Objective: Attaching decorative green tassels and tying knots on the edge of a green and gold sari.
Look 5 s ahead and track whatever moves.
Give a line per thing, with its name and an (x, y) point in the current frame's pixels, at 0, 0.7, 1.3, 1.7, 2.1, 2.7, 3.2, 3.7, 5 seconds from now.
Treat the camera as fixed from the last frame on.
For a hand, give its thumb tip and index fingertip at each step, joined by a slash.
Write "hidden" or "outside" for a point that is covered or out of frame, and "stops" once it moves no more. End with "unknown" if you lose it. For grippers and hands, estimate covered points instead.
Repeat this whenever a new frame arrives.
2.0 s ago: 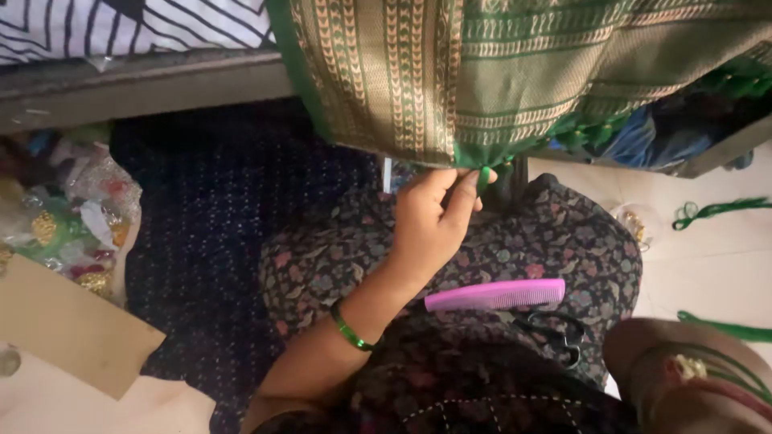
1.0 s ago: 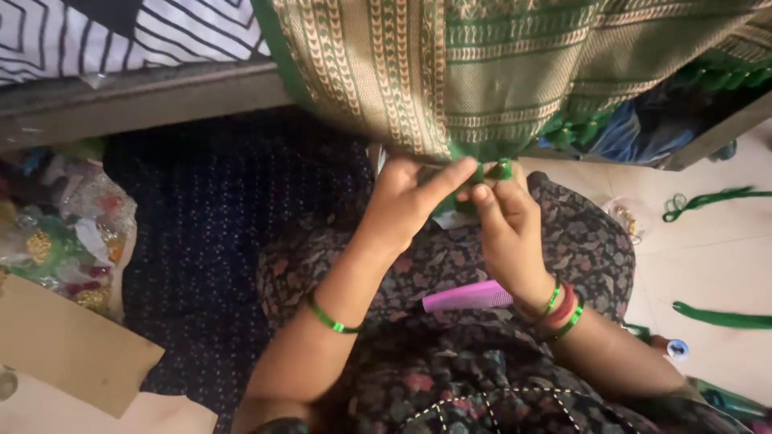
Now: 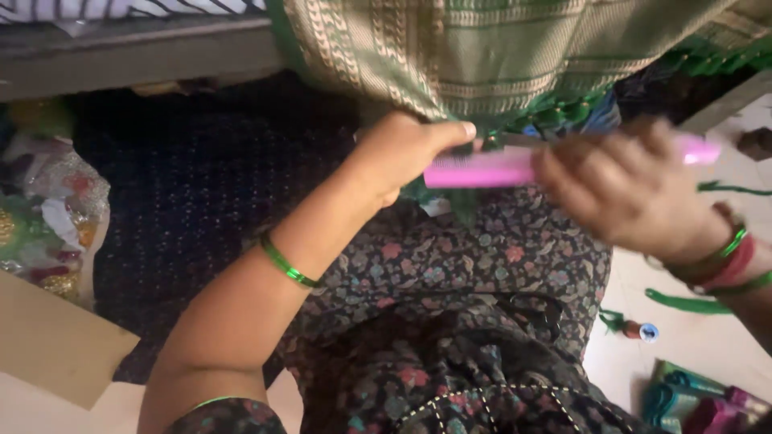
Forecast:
pink plastic comb: (543, 166) (543, 170) (535, 168) (486, 266) (452, 285) stops
green and gold sari: (497, 42) (509, 23) (505, 30) (504, 21) (491, 28) (506, 18) (512, 12) (508, 13) (505, 18)
green thread bundle: (461, 195) (460, 161) (456, 159) (455, 173) (455, 165) (468, 177) (479, 185) (461, 187) (460, 180)
left hand: (467, 133)/(472, 146) (468, 133)/(473, 147) (466, 137)/(469, 152) (462, 133)/(473, 140) (455, 175)/(467, 175) (468, 138)/(471, 146) (470, 143)/(474, 145) (452, 163)/(464, 150) (461, 147)/(470, 149)
right hand: (554, 177)/(546, 156) (547, 172)/(534, 160) (556, 171)/(531, 150) (499, 276)/(483, 266) (492, 149)/(469, 154) (474, 192)/(452, 196) (493, 210)/(467, 214) (459, 209)/(447, 234) (555, 215)/(555, 200)

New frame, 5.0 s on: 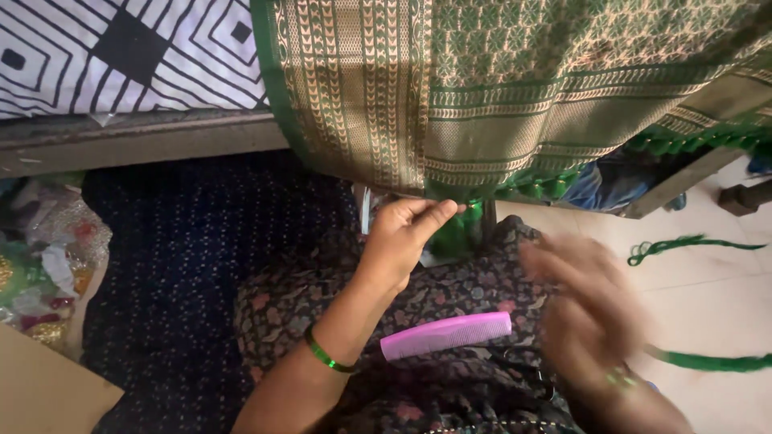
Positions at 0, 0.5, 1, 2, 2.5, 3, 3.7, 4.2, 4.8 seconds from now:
green and gold sari: (487, 102) (485, 98) (498, 100) (502, 96) (497, 94) (495, 87) (493, 91) (490, 96) (504, 97)
green thread bundle: (451, 234) (453, 228) (460, 231) (464, 225) (460, 217) (463, 211) (461, 217) (460, 221) (451, 242)
thin gold thread: hidden hidden hidden hidden hidden hidden hidden (454, 249) (486, 226)
left hand: (452, 206)/(460, 207) (455, 203)/(463, 203) (458, 207)/(463, 208) (462, 205)/(468, 211) (449, 195)/(462, 202) (449, 191)/(461, 193) (451, 209)/(462, 206) (446, 198)/(461, 206) (466, 220)/(471, 221)
right hand: (532, 271)/(532, 257) (687, 400)/(677, 384) (671, 17)/(678, 8) (541, 191)/(533, 193) (564, 230)/(558, 231) (546, 250)/(535, 248) (456, 266)/(437, 220) (546, 274)/(538, 233) (501, 237)/(495, 217)

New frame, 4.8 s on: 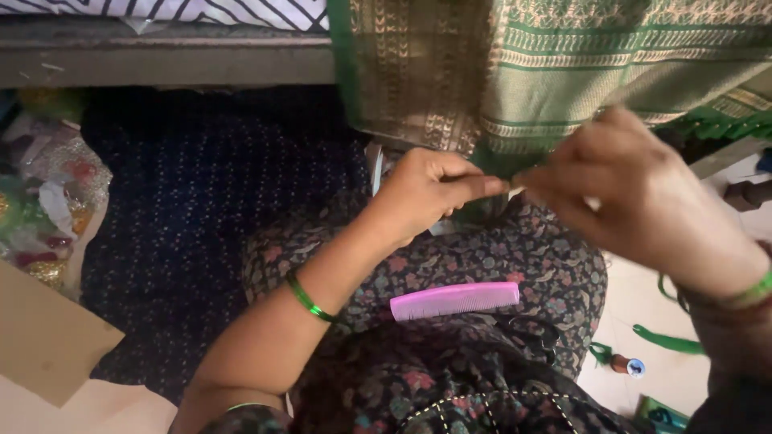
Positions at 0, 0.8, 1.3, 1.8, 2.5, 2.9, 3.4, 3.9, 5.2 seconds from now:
green and gold sari: (552, 51) (559, 51) (552, 57) (549, 56) (549, 53) (576, 50) (532, 51) (532, 53) (547, 52)
green thread bundle: (473, 207) (469, 210) (468, 211) (464, 199) (471, 195) (497, 188) (466, 177) (470, 185) (486, 198)
thin gold thread: (515, 192) (474, 160) (495, 171) hidden hidden hidden (476, 156) stops
left hand: (493, 185)/(496, 187) (471, 168)/(473, 153) (476, 178)/(477, 169) (470, 173)/(462, 167) (475, 173)/(472, 166) (488, 167)/(489, 155) (475, 176)/(460, 171) (459, 162)/(451, 156) (473, 175)/(471, 176)
right hand: (532, 203)/(529, 182) (485, 139)/(486, 134) (511, 177)/(512, 159) (483, 152)/(463, 140) (532, 191)/(504, 177) (508, 146)/(497, 133) (490, 156)/(484, 157) (489, 161)/(491, 161) (505, 182)/(493, 161)

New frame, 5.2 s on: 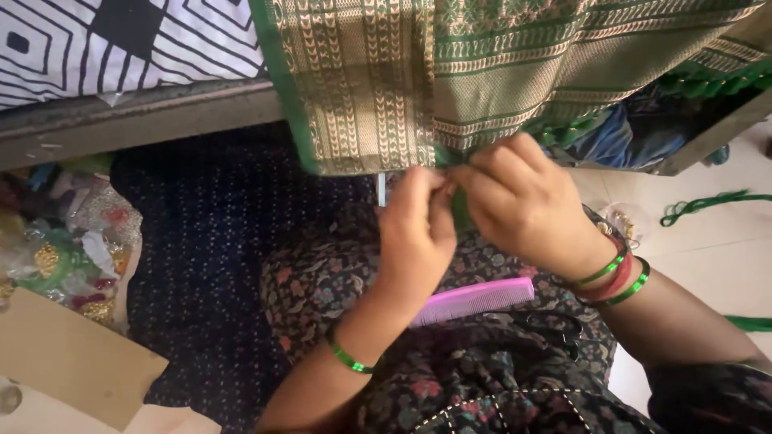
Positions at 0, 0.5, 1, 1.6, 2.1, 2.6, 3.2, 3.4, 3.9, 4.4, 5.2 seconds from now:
green and gold sari: (492, 55) (485, 59) (487, 60) (485, 58) (475, 63) (460, 56) (466, 57) (463, 57) (465, 57) (467, 58) (478, 53)
green thread bundle: (458, 207) (466, 198) (473, 192) (479, 204) (440, 209) stops
thin gold thread: (444, 172) hidden hidden hidden (449, 175) (461, 176) (424, 164) (425, 172) (453, 179) (460, 187) (448, 168)
left hand: (447, 185)/(445, 186) (457, 198)/(453, 194) (467, 201)/(464, 197) (457, 191)/(476, 158) (436, 165)/(429, 168) (455, 183)/(452, 171) (435, 184)/(436, 182) (429, 183)/(423, 181) (445, 186)/(442, 182) (449, 193)/(447, 188) (436, 183)/(430, 183)
right hand: (476, 188)/(457, 171) (481, 171)/(481, 165) (493, 140)/(485, 136) (481, 183)/(481, 172) (490, 182)/(463, 170) (481, 193)/(473, 182) (450, 177)/(445, 165) (450, 180)/(436, 166) (467, 185)/(461, 173) (467, 198)/(469, 177) (473, 186)/(475, 185)

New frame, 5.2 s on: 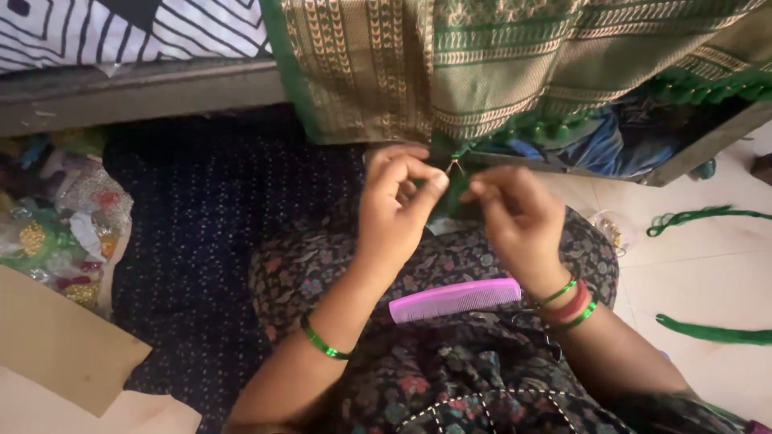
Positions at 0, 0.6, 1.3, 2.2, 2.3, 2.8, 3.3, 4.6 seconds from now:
black-handled scissors: (528, 323) (522, 339) (576, 303) (587, 211) (589, 202) (537, 168) (553, 249) (518, 327)
green and gold sari: (492, 51) (493, 47) (474, 33) (487, 17) (491, 17) (501, 24) (507, 25) (478, 56)
green thread bundle: (454, 195) (451, 186) (440, 187) (426, 180) (430, 184) (437, 200) (423, 198) (467, 195)
thin gold thread: (455, 165) (451, 153) (437, 130) hidden hidden hidden hidden hidden
left hand: (442, 179)/(437, 179) (446, 173)/(442, 173) (430, 142)/(429, 145) (446, 120)/(446, 137) (444, 126)/(450, 136) (445, 152)/(456, 156) (416, 159)/(426, 158) (470, 142)/(482, 149)
right hand: (479, 185)/(481, 184) (540, 362)/(526, 337) (594, 357)/(595, 345) (602, 273)/(632, 256) (603, 265)/(641, 241) (568, 227)/(601, 186) (587, 299)/(594, 269) (539, 181)/(539, 169)

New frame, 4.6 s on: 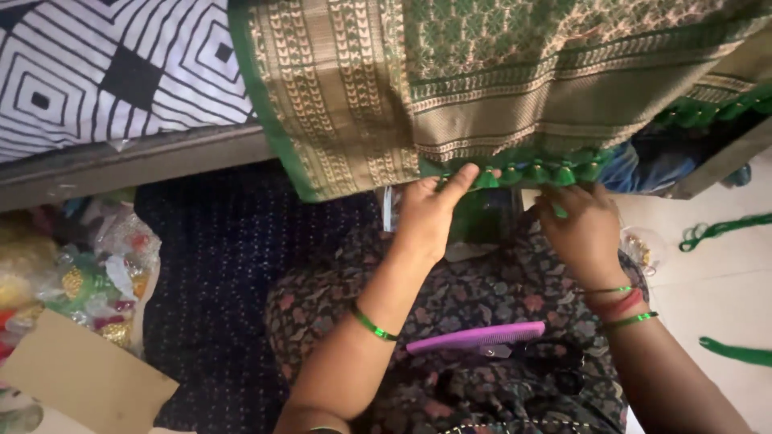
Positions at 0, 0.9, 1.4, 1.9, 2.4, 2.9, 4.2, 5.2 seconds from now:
green and gold sari: (475, 87) (494, 86) (495, 87) (495, 92) (501, 85) (492, 85) (507, 93) (493, 82)
green thread bundle: (470, 219) (452, 233) (451, 233) (444, 238) (470, 232) (459, 223) (537, 226) (448, 207)
left hand: (470, 169)/(482, 175) (447, 207)/(446, 190) (445, 206)/(443, 193) (443, 199)/(461, 218) (460, 200)/(470, 204) (444, 195)/(456, 204) (453, 212)/(461, 202) (440, 195)/(451, 198)
right hand: (543, 202)/(543, 190) (470, 205)/(470, 204) (474, 206)/(466, 204) (455, 214)/(454, 206) (473, 194)/(477, 178) (494, 170)/(506, 170) (691, 254)/(650, 262) (458, 202)/(457, 193)

